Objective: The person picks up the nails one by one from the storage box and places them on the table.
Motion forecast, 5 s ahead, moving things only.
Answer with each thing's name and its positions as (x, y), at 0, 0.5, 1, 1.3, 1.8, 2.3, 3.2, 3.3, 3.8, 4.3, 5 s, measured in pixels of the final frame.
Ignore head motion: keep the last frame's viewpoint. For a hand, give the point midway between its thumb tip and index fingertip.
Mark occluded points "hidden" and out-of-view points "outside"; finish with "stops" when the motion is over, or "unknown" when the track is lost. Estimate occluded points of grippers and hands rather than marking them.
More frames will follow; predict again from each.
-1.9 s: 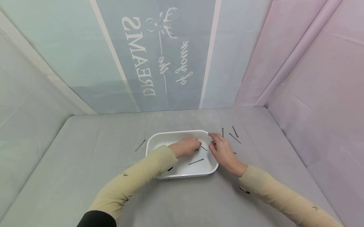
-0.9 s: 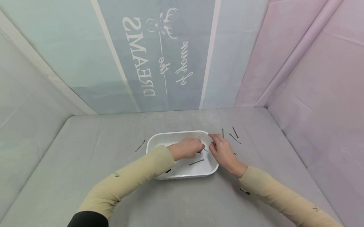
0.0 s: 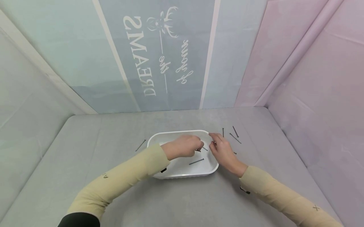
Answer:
dark metal nail: (197, 150) (195, 149) (189, 147) (186, 145) (181, 143) (176, 141) (165, 135) (164, 135) (155, 132) (146, 130) (135, 133)
left hand: (197, 152) (195, 150) (190, 148) (187, 147) (182, 144) (176, 143) (168, 136) (167, 136) (158, 133) (148, 131) (137, 131)

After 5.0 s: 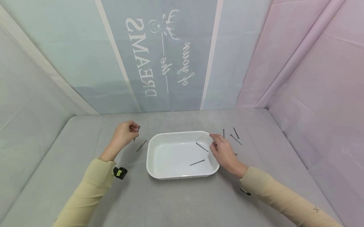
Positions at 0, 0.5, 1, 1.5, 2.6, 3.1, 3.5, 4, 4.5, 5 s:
dark metal nail: (136, 134) (133, 136) (131, 139) (131, 142) (131, 147) stops
left hand: (138, 132) (133, 134) (132, 138) (132, 142) (132, 148) (131, 141) (133, 137) (137, 135) (142, 133) (150, 131)

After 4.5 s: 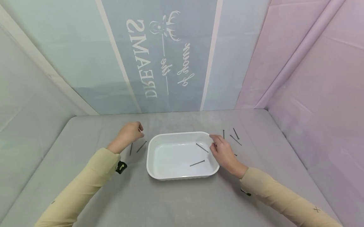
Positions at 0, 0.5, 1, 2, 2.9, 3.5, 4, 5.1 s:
left hand: (143, 133) (151, 132) (159, 130) (175, 128) (191, 129) (199, 133) (203, 140) (207, 147)

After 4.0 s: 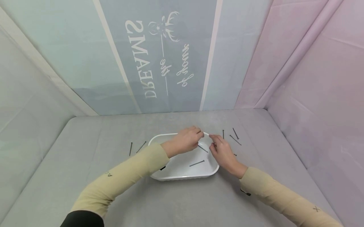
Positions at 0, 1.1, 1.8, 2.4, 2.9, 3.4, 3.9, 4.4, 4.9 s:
left hand: (202, 140) (206, 148) (207, 149) (206, 151) (205, 151) (204, 150) (202, 148) (201, 147) (199, 147)

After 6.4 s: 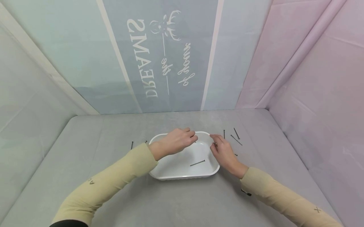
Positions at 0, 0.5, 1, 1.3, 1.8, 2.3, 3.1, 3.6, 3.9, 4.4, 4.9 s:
dark metal nail: (194, 141) (186, 140) (180, 135) (179, 132) (175, 129) (165, 127) (149, 124) (139, 127) (133, 130) (126, 132) (124, 135)
left hand: (193, 140) (187, 139) (180, 135) (178, 133) (175, 130) (166, 129) (150, 124) (140, 127) (133, 130) (127, 134) (124, 136)

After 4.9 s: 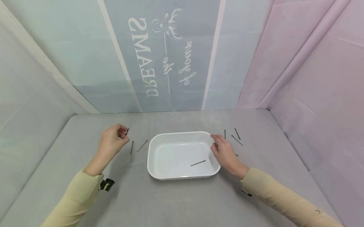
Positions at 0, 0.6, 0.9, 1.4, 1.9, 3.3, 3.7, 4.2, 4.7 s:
dark metal nail: (126, 134) (124, 143) (124, 148) (124, 154) (125, 158) (124, 161) stops
left hand: (126, 136) (126, 142) (125, 146) (125, 151) (125, 157) (124, 159) (126, 154) (130, 149) (134, 146)

